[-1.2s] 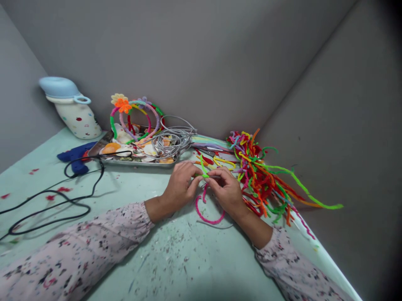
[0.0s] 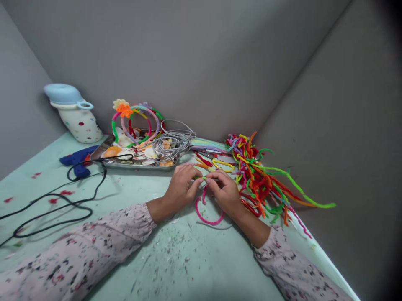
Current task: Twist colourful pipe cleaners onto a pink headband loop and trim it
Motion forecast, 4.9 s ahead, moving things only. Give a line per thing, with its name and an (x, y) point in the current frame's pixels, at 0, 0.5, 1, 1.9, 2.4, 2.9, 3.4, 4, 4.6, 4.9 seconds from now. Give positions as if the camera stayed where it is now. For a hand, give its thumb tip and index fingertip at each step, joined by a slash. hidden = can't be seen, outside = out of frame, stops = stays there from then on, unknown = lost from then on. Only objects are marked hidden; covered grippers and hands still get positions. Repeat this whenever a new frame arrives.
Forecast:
left hand: (203, 179)/(203, 181) (204, 181)/(203, 181) (203, 179)/(204, 180) (202, 177)/(203, 179) (202, 179)/(203, 181) (203, 179)/(204, 181) (202, 179)/(203, 181) (193, 168)/(195, 167) (200, 176)/(204, 177) (200, 176)/(202, 177)
right hand: (207, 179)/(206, 179) (208, 179)/(206, 181) (207, 178)/(206, 180) (209, 176)/(209, 182) (210, 176)/(210, 185) (210, 176)/(211, 186) (209, 176)/(209, 186) (204, 183)/(201, 180) (208, 181)/(205, 174) (208, 179)/(206, 175)

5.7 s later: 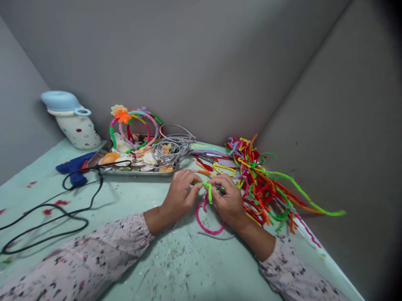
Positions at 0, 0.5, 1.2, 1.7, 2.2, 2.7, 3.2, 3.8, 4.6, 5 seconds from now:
lime green pipe cleaner: (209, 190) (212, 187) (212, 180) (211, 179) (211, 180) (207, 177) (201, 182) stops
thin silver wire headband: hidden hidden hidden hidden hidden hidden (209, 185) (197, 198) stops
left hand: (202, 184)/(202, 188) (202, 184)/(202, 188) (202, 185)/(202, 188) (203, 187)/(203, 190) (204, 188)/(203, 190) (201, 186)/(202, 187) (191, 194)/(194, 194) stops
right hand: (210, 186)/(209, 185) (210, 186)/(208, 185) (208, 184)/(209, 188) (211, 183)/(213, 193) (210, 184)/(213, 194) (205, 182)/(206, 191) (204, 187)/(199, 195) (199, 196)/(195, 191) stops

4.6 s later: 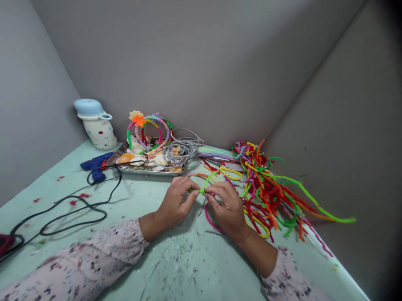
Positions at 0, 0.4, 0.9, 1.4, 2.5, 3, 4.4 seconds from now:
lime green pipe cleaner: (207, 181) (206, 181) (205, 191) (203, 192) stops

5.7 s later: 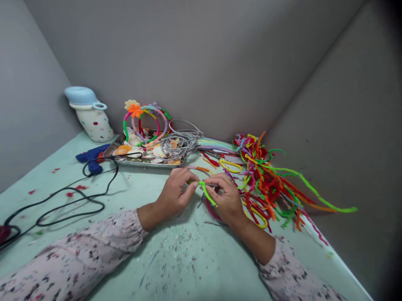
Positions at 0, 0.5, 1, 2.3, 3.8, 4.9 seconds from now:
lime green pipe cleaner: (206, 192) (209, 186) (209, 183) (208, 180) (208, 179) (205, 178)

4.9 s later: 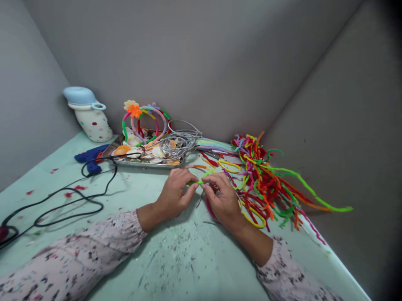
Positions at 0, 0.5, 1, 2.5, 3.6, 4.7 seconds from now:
lime green pipe cleaner: (204, 178) (201, 182) (202, 183) (204, 187) stops
thin silver wire headband: (203, 191) (204, 191) (203, 191) (203, 192) (203, 176) (205, 175)

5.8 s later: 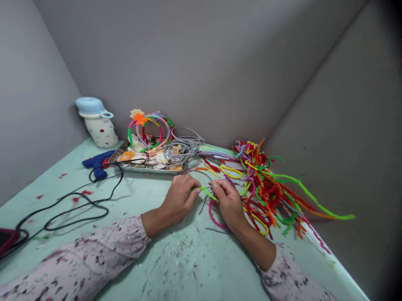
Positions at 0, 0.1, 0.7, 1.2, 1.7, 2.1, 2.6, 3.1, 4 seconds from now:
thin silver wire headband: (210, 179) (210, 179) (209, 179) (209, 180) (207, 192) stops
right hand: (214, 184)/(211, 185) (215, 184)/(210, 181) (207, 191)/(205, 186) (207, 191)/(206, 188) (205, 192)/(207, 190) (205, 192)/(209, 194) (206, 191)/(209, 195) (208, 189)/(208, 194) (209, 187)/(209, 196)

